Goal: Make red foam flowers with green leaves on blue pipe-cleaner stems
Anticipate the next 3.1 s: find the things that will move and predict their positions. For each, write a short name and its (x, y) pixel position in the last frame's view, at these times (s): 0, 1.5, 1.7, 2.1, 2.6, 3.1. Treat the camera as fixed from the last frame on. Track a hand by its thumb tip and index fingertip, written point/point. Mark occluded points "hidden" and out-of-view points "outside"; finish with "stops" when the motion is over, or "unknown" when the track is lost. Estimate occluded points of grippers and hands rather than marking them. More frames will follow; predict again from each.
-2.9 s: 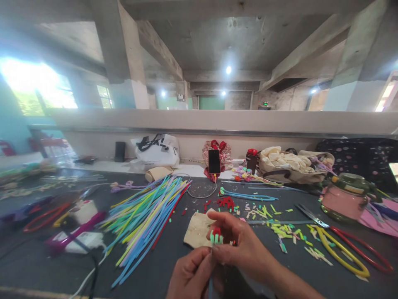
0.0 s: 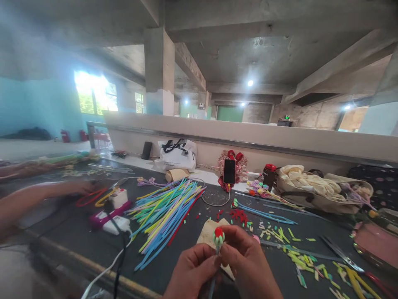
red and green flower on blue stem: (217, 253) hidden hidden (209, 290) (226, 280) (215, 276)
left hand: (224, 254)/(217, 271) outside/(208, 232) (202, 298)/(211, 229) (216, 286)/(212, 238) (233, 297)/(234, 285) (226, 272)/(217, 273)

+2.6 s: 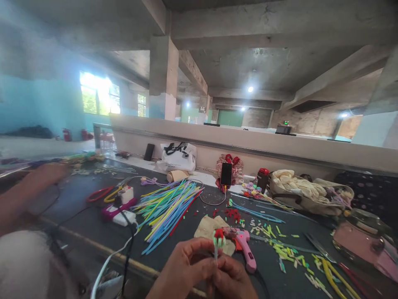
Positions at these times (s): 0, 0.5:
red and green flower on blue stem: (217, 253) (209, 251)
left hand: (220, 262)/(222, 257) (217, 248)/(211, 249)
right hand: (220, 276)/(212, 284) (220, 276)/(213, 271)

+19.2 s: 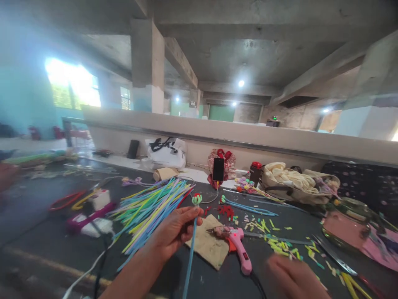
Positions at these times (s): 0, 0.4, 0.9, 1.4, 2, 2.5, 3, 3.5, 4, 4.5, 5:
red and green flower on blue stem: (193, 235) (201, 212) (201, 207) (202, 204) (203, 205) (201, 203) (199, 215) (203, 223) (213, 225) (219, 226) (219, 227)
red and green flower on blue stem: (246, 207) (246, 207) (242, 203) (234, 188) (241, 202) (236, 191) (235, 188) (258, 189) (263, 196) (269, 214) (269, 213)
red and green flower on blue stem: (249, 210) (249, 210) (249, 210) (249, 210) (249, 210) (249, 210) (241, 209) (257, 207) (261, 214) (264, 224) (266, 221)
left hand: (202, 209)/(202, 213) (206, 190)/(207, 193) (204, 196)/(205, 201) (205, 196)/(206, 201) (206, 196)/(206, 204) (203, 192)/(204, 200) (200, 194)/(203, 198) (207, 207)/(209, 211) (220, 213)/(218, 224) (225, 216)/(223, 226) (225, 215)/(226, 223)

